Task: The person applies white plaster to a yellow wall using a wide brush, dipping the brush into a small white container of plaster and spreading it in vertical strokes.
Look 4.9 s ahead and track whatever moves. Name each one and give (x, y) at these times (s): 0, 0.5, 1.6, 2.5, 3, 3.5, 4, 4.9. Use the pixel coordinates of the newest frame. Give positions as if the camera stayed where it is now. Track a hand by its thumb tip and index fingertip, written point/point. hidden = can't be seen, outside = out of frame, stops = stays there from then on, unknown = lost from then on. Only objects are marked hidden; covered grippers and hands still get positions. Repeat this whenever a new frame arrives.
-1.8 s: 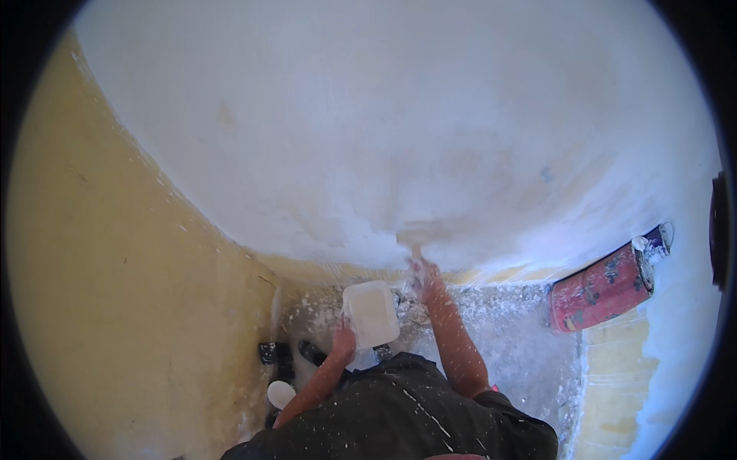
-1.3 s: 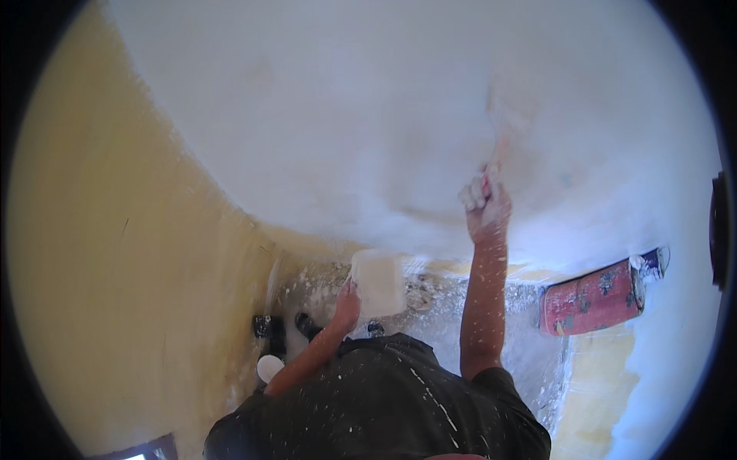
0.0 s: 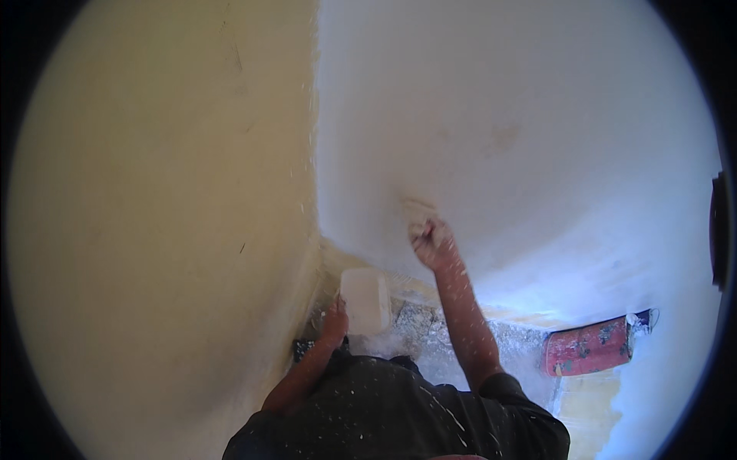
wide plaster-covered brush: (423, 215) (466, 121) (414, 176) (375, 262) (403, 197) (421, 191) (384, 279) (421, 163)
white rectangular plaster container: (365, 301) (374, 299) (366, 310) (340, 339) (353, 317) (358, 320) (345, 325) (354, 314)
left hand: (345, 306)/(339, 295) (347, 296)/(351, 292) (343, 307)/(346, 302) (317, 339)/(319, 332) (328, 318)/(333, 313) (334, 318)/(337, 313) (319, 326)/(321, 321) (329, 313)/(329, 309)
right hand: (424, 215)/(423, 216) (460, 159)/(447, 152) (434, 174)/(436, 173) (372, 275)/(364, 277) (417, 214)/(411, 213) (413, 215)/(399, 217) (379, 281)/(376, 285) (408, 193)/(398, 194)

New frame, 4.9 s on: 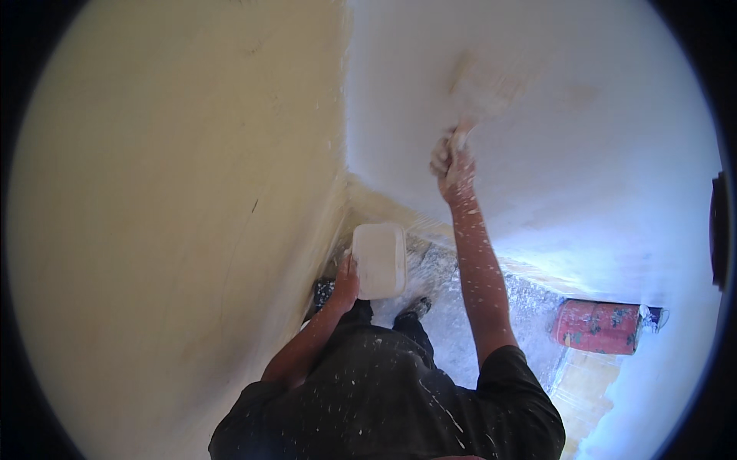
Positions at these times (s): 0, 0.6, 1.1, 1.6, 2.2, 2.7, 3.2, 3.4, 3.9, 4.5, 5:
wide plaster-covered brush: (478, 100) (425, 248) (445, 259) (409, 262) (419, 250) (426, 240) (448, 244) (469, 216) (464, 221) (557, 141) (464, 211)
white rectangular plaster container: (379, 261) (372, 261) (390, 247) (396, 250) (413, 252) (420, 246) (416, 246) (415, 244) (416, 246) (426, 238) (415, 240)
left hand: (352, 260)/(352, 253) (346, 268)/(343, 257) (364, 239)/(369, 232) (370, 242)/(373, 234) (395, 247)/(399, 239) (401, 245)/(400, 233) (399, 256)/(396, 240) (397, 257)/(396, 241) (397, 253)/(398, 238) (403, 249)/(407, 230) (394, 251)/(395, 236)
right hand: (461, 133)/(445, 133) (416, 249)/(413, 259) (446, 284)/(446, 279) (419, 280)/(429, 272) (425, 263)/(431, 264) (430, 259)/(433, 257) (445, 264)/(451, 255) (463, 238)/(478, 229) (452, 238)/(457, 232) (543, 188)/(541, 166) (460, 232)/(455, 230)

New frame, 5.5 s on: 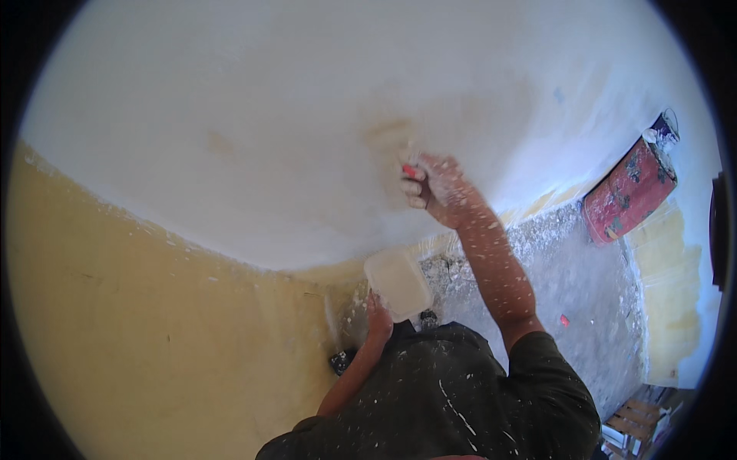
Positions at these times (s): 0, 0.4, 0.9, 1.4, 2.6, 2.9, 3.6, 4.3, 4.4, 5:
wide plaster-covered brush: (396, 145) (408, 81) (433, 237) (415, 150) (466, 229) (503, 231) (413, 253) (415, 207) (401, 189) (374, 159)
white rectangular plaster container: (398, 284) (401, 282) (399, 286) (401, 281) (395, 269) (407, 253) (400, 246) (413, 233) (404, 233) (378, 231)
left hand: (381, 306)/(373, 288) (381, 306)/(374, 287) (378, 313)/(372, 293) (381, 306)/(373, 286) (378, 293)/(368, 275) (378, 263)/(377, 251) (371, 262)/(370, 248) (371, 272)/(353, 236) (364, 267)/(353, 238) (349, 264)/(338, 247)
right hand: (413, 156)/(401, 162) (422, 129)/(403, 128) (432, 242)/(430, 249) (420, 160)/(424, 173) (473, 260)/(470, 261) (506, 267)/(500, 260) (439, 288)/(442, 274) (454, 264)/(460, 249) (447, 256)/(450, 229) (426, 227)/(439, 165)

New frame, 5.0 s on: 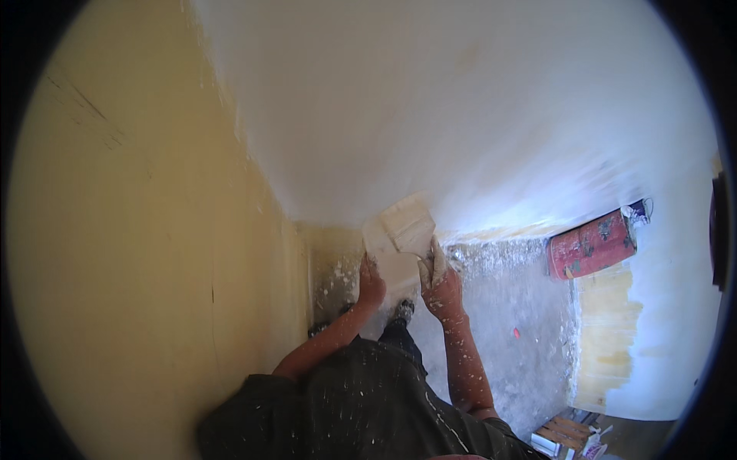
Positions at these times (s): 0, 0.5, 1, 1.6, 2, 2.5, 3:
wide plaster-covered brush: (411, 231) (463, 95) (450, 127) (447, 104) (407, 207) (494, 38) (400, 191)
white rectangular plaster container: (395, 248) (388, 253) (381, 258) (379, 258) (371, 258) stops
left hand: (375, 264)/(369, 252) (374, 270)/(365, 255) (367, 272)/(357, 260) (362, 269)/(358, 257) (360, 271)/(353, 259) (357, 268)/(349, 258) (354, 267)/(353, 257)
right hand: (425, 267)/(437, 242) (468, 140)/(451, 148) (483, 153)/(470, 147) (456, 147)/(440, 139) (421, 212)/(416, 210) (512, 115)/(478, 86) (413, 221)/(402, 215)

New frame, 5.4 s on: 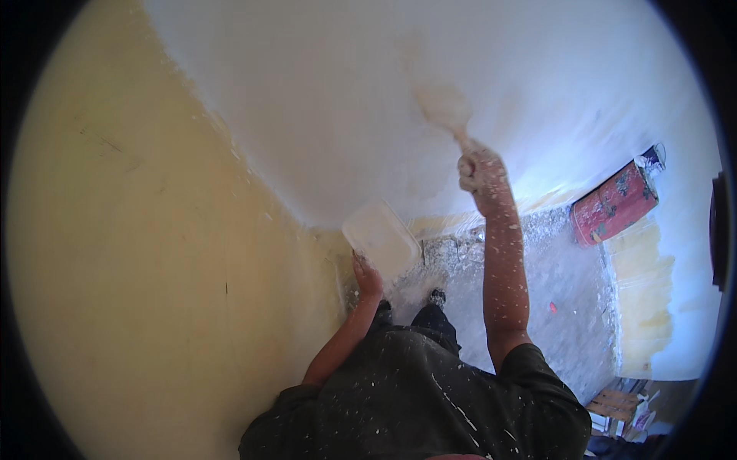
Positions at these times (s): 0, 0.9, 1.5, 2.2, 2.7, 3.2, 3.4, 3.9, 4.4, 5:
wide plaster-covered brush: (447, 113) (429, 191) (426, 158) (420, 188) (431, 224) (418, 188) (434, 131) (414, 220) (423, 162) (398, 208)
white rectangular plaster container: (380, 240) (378, 240) (379, 251) (377, 274) (378, 287) (377, 286) (375, 288) stops
left hand: (368, 258)/(356, 247) (371, 258)/(358, 249) (374, 268)/(358, 261) (374, 290)/(359, 282) (376, 298)/(362, 290) (370, 299)/(358, 292) (371, 302)/(354, 295) (370, 308)/(357, 302) (371, 308)/(356, 303) (378, 315)/(362, 309)
right hand: (464, 149)/(455, 149) (429, 223)/(425, 210) (435, 189)/(433, 183) (420, 217)/(422, 207) (432, 227)/(432, 222) (415, 213)/(413, 208) (447, 177)/(437, 166) (414, 242)/(414, 234) (428, 199)/(422, 191) (400, 240)/(399, 234)

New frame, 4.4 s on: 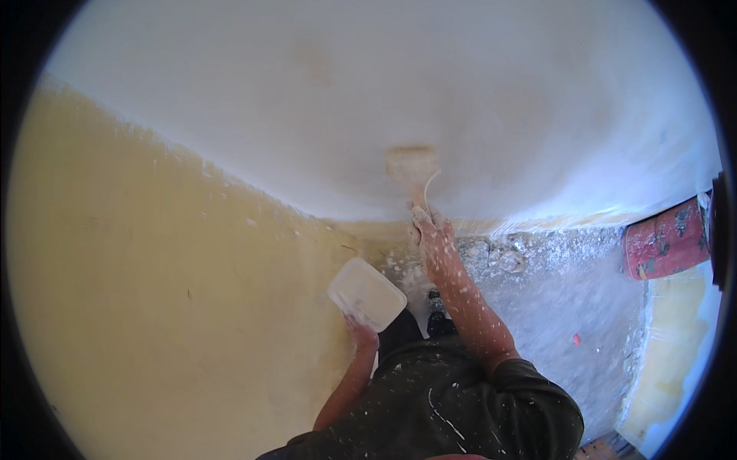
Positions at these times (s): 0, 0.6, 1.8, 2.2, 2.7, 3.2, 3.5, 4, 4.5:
wide plaster-covered brush: (413, 175) (414, 207) (459, 216) (481, 162) (483, 186) (407, 197) (534, 53) (499, 252) (457, 174)
white rectangular plaster container: (367, 294) (374, 296) (380, 289) (377, 286) (383, 283) (367, 282) (369, 277) (388, 289) (373, 293)
left hand: (358, 313)/(346, 305) (368, 319)/(354, 310) (370, 309)/(358, 302) (371, 308)/(354, 298) (369, 303)/(359, 294) (362, 307)/(344, 296) (363, 303)/(345, 291) (368, 318)/(352, 302) (353, 321)/(338, 302)
right hand: (411, 223)/(408, 211) (411, 243)/(413, 236) (458, 234)/(456, 239) (496, 193)/(486, 197) (487, 219)/(472, 224) (404, 207)/(401, 208) (564, 159)/(525, 124) (525, 329)/(503, 319) (472, 288)/(453, 275)

